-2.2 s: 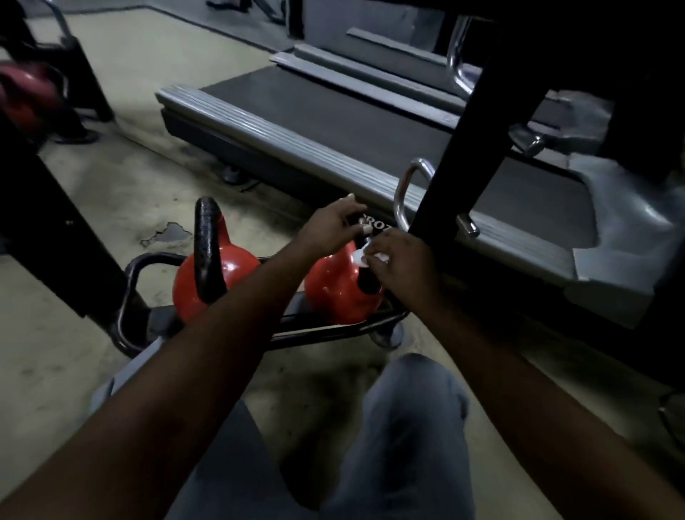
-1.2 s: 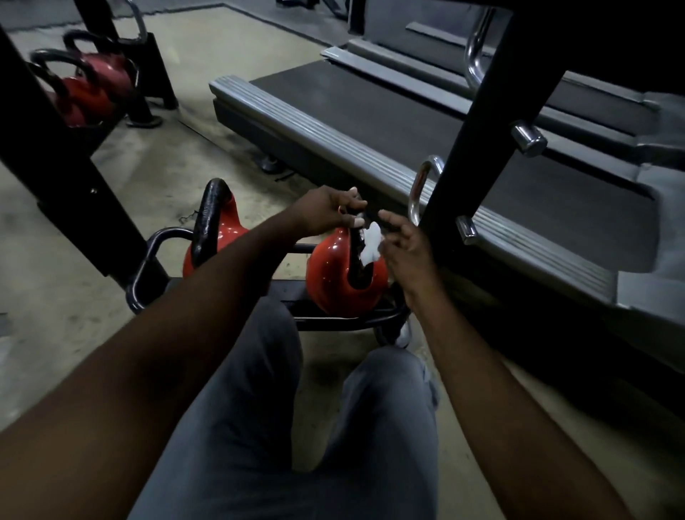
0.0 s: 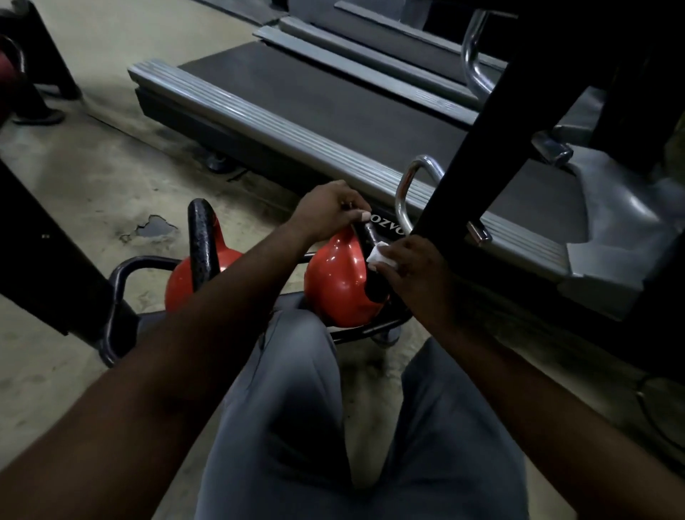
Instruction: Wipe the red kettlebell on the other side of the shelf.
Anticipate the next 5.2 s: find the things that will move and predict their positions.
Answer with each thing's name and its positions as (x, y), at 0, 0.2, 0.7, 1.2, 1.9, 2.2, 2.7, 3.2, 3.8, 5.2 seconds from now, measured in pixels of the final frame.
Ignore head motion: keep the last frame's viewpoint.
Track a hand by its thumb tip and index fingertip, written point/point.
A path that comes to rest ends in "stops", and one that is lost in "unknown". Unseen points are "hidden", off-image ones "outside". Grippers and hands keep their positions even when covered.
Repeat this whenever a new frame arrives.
white wet wipe: (378, 257) (372, 257) (372, 280) (372, 304) (392, 266) (393, 258) (393, 294) (392, 252) (384, 246) (365, 212)
left hand: (369, 217)/(369, 211) (366, 218)/(366, 207) (356, 213)/(356, 202) (357, 214)/(358, 203) (361, 215)/(359, 205) (361, 215)/(358, 204) (361, 217)/(358, 206) (360, 217)/(359, 206) (384, 329)/(391, 287) (381, 290)/(388, 272)
right hand: (375, 264)/(379, 249) (368, 260)/(369, 257) (361, 283)/(365, 286) (381, 315)/(380, 316) (385, 272)/(378, 264) (390, 262)/(386, 254) (404, 300)/(393, 293) (387, 257)/(386, 253) (385, 248)/(380, 238) (362, 211)/(362, 215)

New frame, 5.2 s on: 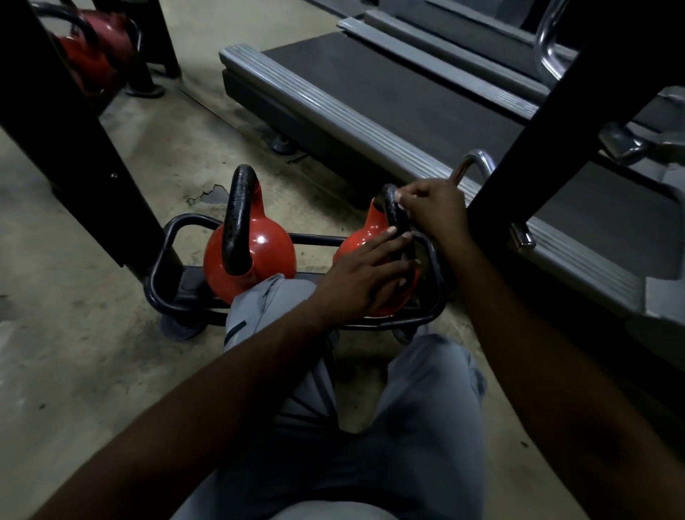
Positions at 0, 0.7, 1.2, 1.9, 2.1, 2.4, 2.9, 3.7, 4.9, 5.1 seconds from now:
white wet wipe: (399, 197) (373, 189) (388, 195) (409, 203) (397, 195) (379, 183) (408, 206) hidden hidden hidden
left hand: (400, 278)/(411, 262) (398, 278)/(413, 258) (396, 279)/(411, 260) (399, 286)/(413, 262) (399, 283)/(413, 259) (398, 284)/(411, 259) (396, 284)/(411, 259) (391, 295)/(412, 265) (389, 334)/(412, 292) (386, 336)/(410, 292)
right hand: (397, 195)/(396, 200) (375, 190)/(379, 189) (370, 199)/(373, 199) (402, 203)/(395, 204) (397, 200)/(391, 198) (379, 179)/(383, 182) (402, 202)/(392, 202) (370, 195)/(369, 191) (377, 219)/(380, 209) (365, 228)/(374, 221)

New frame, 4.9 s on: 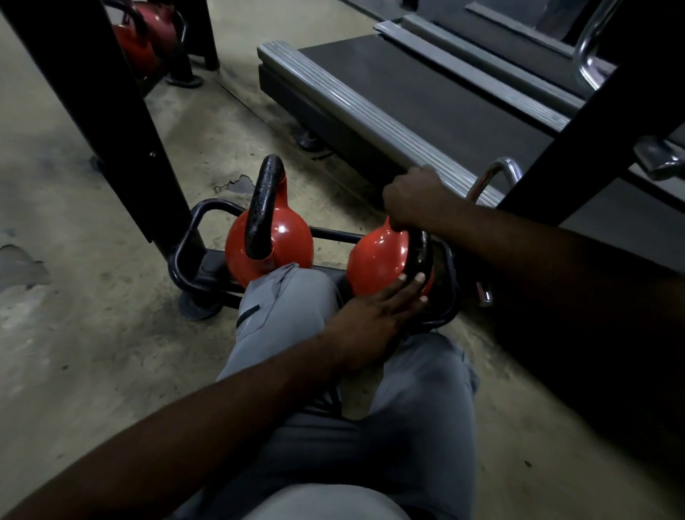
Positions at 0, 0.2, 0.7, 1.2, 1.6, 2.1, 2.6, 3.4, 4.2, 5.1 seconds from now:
white wet wipe: hidden hidden (428, 199) (400, 222) (403, 234) (435, 270) (412, 272) (425, 271) (430, 282) hidden
left hand: (399, 331)/(426, 292) (396, 333)/(424, 292) (400, 330)/(421, 297) (402, 331)/(421, 299) (404, 322)/(418, 307) (398, 248)/(406, 222) (425, 219)/(426, 198) (419, 216)/(421, 195) (434, 247)/(432, 219) unknown
right hand: (397, 218)/(401, 208) (384, 225)/(394, 220) (429, 198)/(426, 209) (413, 231)/(400, 235) (427, 230)/(409, 230) (433, 269)/(420, 258) (408, 269)/(414, 260) (431, 275)/(436, 276) (430, 285)/(431, 281) unknown

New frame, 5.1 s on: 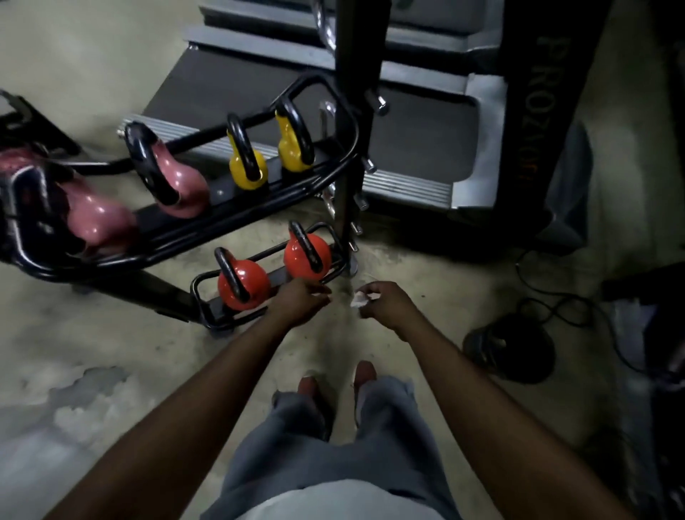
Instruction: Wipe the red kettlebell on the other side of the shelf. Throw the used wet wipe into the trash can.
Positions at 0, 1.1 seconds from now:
white wet wipe: (362, 299) (623, 399)
left hand: (328, 298)/(328, 292) (579, 369)/(574, 366)
right hand: (357, 313)/(358, 304) (613, 400)/(615, 392)

